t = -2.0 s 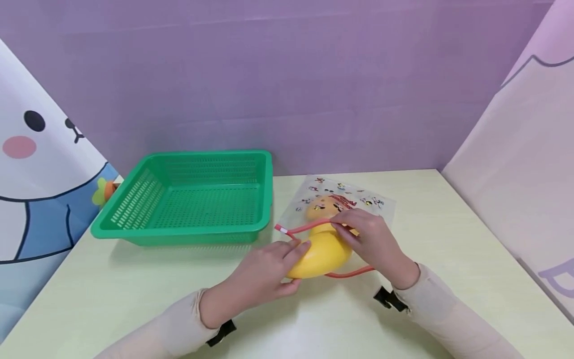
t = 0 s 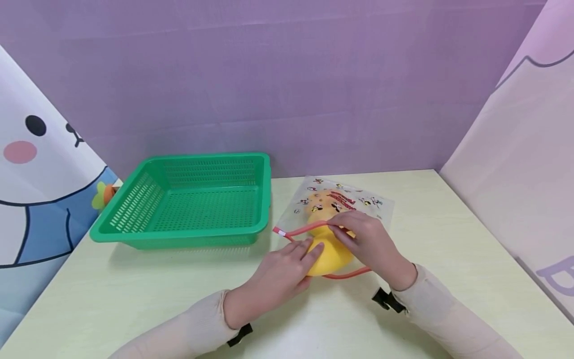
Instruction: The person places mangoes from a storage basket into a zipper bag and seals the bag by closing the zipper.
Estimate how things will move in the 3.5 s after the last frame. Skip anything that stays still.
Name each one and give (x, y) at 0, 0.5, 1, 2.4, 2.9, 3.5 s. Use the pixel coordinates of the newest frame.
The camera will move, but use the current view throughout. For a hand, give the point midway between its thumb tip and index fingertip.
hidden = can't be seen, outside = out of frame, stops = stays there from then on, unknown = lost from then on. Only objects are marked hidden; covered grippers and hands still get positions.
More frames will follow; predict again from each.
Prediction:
large yellow mango: (327, 254) (329, 251) (330, 248) (335, 243) (336, 241) (336, 238)
small orange-yellow mango: (323, 201) (322, 199) (321, 195) (320, 191) stops
left hand: (316, 264) (318, 257) (323, 250) (331, 250) (333, 247) (332, 245)

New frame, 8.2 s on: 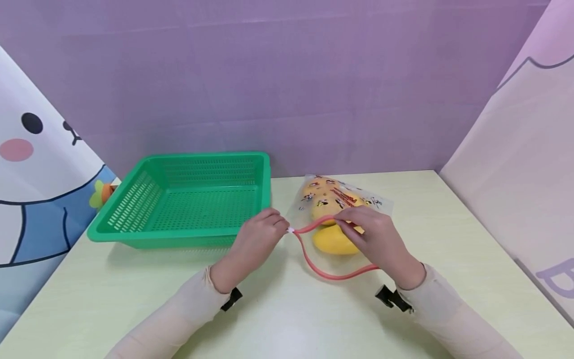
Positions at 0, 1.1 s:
large yellow mango: (338, 239) (346, 230)
left hand: (283, 228) (290, 209)
right hand: (335, 225) (375, 216)

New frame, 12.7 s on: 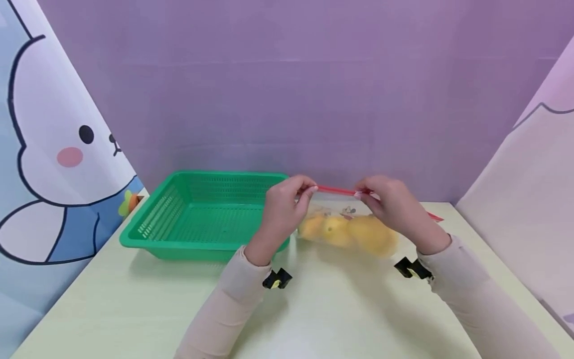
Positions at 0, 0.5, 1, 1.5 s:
right hand: (355, 197) (362, 199) (368, 198) (373, 199)

